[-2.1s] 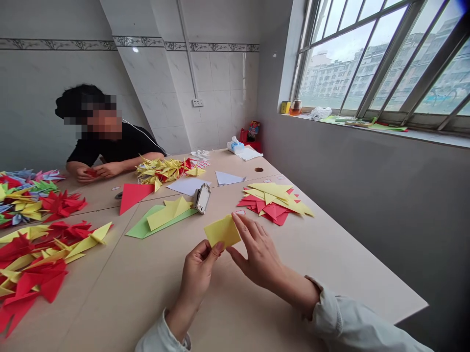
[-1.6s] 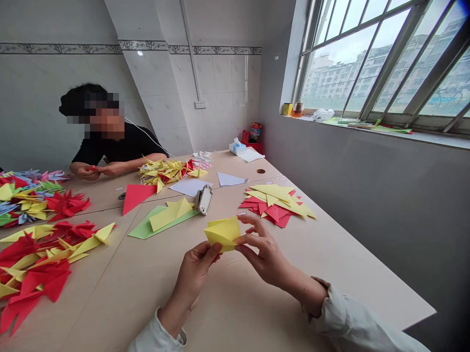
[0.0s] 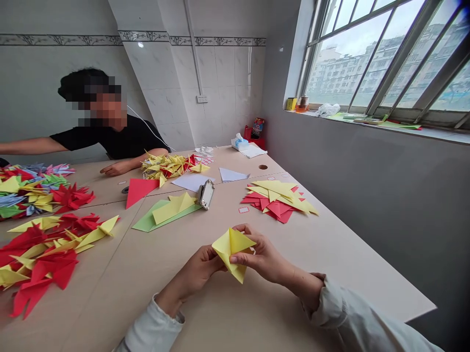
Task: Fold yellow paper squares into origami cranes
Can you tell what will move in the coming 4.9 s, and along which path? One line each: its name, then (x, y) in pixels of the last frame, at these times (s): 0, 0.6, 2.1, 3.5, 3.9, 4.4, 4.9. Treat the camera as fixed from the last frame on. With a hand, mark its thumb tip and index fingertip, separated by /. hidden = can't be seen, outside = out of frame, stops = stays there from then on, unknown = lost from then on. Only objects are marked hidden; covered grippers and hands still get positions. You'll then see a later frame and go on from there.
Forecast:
yellow folded origami paper: (233, 250) (226, 232) (218, 232) (240, 268) (241, 276) (237, 282) (241, 271)
right hand: (231, 259)/(230, 254) (230, 246)/(233, 248) (230, 249)/(221, 251) (241, 246)/(238, 249) (241, 243)/(239, 252) (244, 238)/(237, 244) (236, 246)/(242, 257)

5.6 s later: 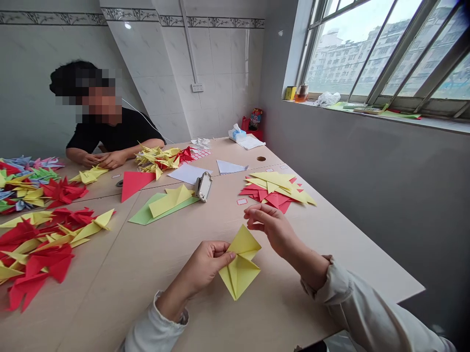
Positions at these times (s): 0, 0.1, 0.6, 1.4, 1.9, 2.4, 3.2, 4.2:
yellow folded origami paper: (240, 262) (240, 260) (239, 253) (235, 257) (236, 240) (227, 245) (231, 238) (234, 232)
left hand: (241, 252)/(246, 255) (241, 252)/(246, 253) (238, 251)/(245, 238) (233, 242)/(239, 236) (226, 243)/(232, 230) (230, 236)/(233, 232) (236, 244)/(227, 223) (236, 249)/(226, 220)
right hand: (248, 213)/(245, 217) (245, 219)/(243, 221) (237, 232)/(255, 239) (234, 242)/(230, 240) (244, 233)/(242, 235) (237, 238)/(238, 237) (239, 233)/(242, 233) (238, 223)/(248, 226)

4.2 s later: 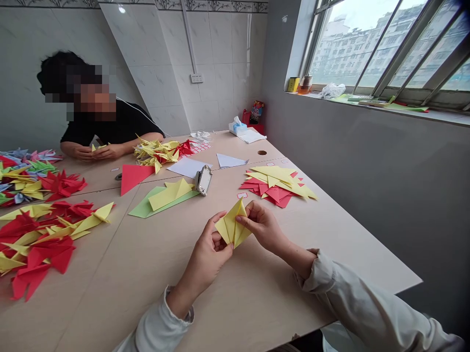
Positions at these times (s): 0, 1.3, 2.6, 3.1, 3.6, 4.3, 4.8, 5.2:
yellow folded origami paper: (234, 226) (236, 260) (228, 237) (230, 239) (235, 246) (230, 263) (224, 278) (224, 274)
left hand: (236, 242)/(225, 213) (219, 228)/(226, 232) (227, 227)/(230, 226) (231, 231)/(230, 227) (238, 239)/(226, 225) (234, 253)/(231, 240) (238, 271)/(237, 268) (239, 266)/(233, 265)
right hand: (238, 217)/(248, 220) (229, 251)/(235, 249) (234, 227)/(233, 229) (232, 229)/(239, 233) (234, 227)/(239, 234) (242, 235)/(239, 234) (248, 256)/(243, 253) (244, 248)/(242, 251)

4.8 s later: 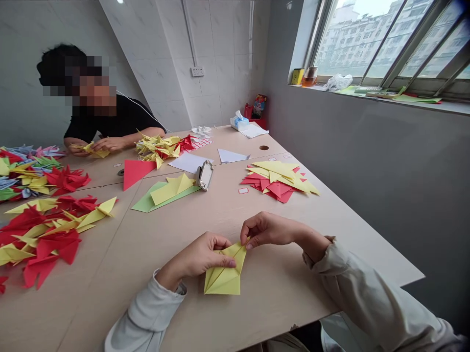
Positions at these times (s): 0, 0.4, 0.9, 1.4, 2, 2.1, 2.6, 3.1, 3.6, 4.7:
yellow folded origami paper: (225, 271) (225, 267) (226, 254) (226, 258) (223, 255) (223, 252) (227, 227) (220, 222) hidden (227, 229)
left hand: (238, 264)/(238, 261) (239, 259)/(233, 258) (239, 245)/(232, 239) (238, 249)/(226, 232) (237, 246)/(226, 231) (234, 244)/(225, 229) (217, 230)/(214, 217) (237, 255)/(229, 224) (228, 263)/(213, 220) (241, 275)/(232, 229)
right hand: (248, 250)/(243, 246) (245, 242)/(243, 245) (234, 230)/(237, 227) (236, 224)/(244, 229) (233, 232)/(234, 234) (236, 226)/(235, 229) (245, 216)/(242, 219) (235, 240)/(224, 220) unknown

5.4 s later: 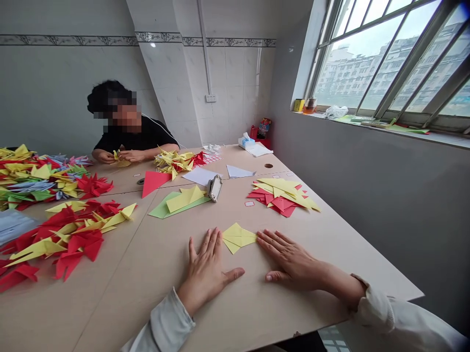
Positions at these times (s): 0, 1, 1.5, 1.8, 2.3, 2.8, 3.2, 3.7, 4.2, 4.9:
yellow folded origami paper: (237, 238) (230, 206) (231, 214) (234, 212) (236, 218) (242, 229) (241, 212) (235, 214) (216, 206) (228, 212)
left hand: (242, 269)/(223, 232) (235, 218)/(238, 217) (238, 221)/(236, 221) (236, 221)/(235, 221) (238, 230)/(238, 227) (247, 247)/(242, 227) (241, 222)/(241, 215) (234, 219)/(235, 220) (217, 211)/(219, 213) (226, 216)/(227, 219)
right hand: (268, 281)/(256, 240) (242, 221)/(237, 227) (245, 225)/(241, 204) (246, 225)/(247, 200) (246, 235)/(240, 232) (246, 244)/(243, 239) (243, 227)/(247, 230) (238, 229)/(241, 235) (238, 231)/(243, 235) (234, 233)/(229, 240)

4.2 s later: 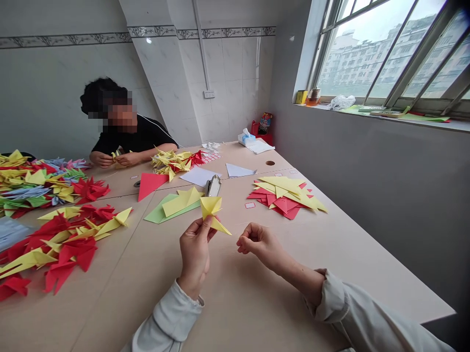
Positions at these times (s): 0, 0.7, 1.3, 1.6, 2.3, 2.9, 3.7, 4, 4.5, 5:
yellow folded origami paper: (212, 212) (225, 218) (220, 217) (230, 218) (237, 221) (213, 212) (251, 250) (251, 250) (250, 248) (247, 245)
left hand: (213, 218)/(216, 219) (222, 222)/(224, 225) (218, 219)/(217, 222) (226, 223)/(228, 226) (232, 225)/(231, 231) (212, 217)/(214, 220) (251, 245)/(256, 253) (249, 244)/(256, 252) (250, 246)/(250, 251) (245, 241)/(244, 250)
right hand: (237, 240)/(242, 244) (231, 243)/(227, 249) (232, 243)/(226, 247) (232, 238)/(232, 252) (232, 238)/(232, 247) (229, 256)/(234, 271) (254, 231)/(246, 238) (254, 236)/(247, 238) (252, 233)/(252, 239) (252, 228)/(251, 230)

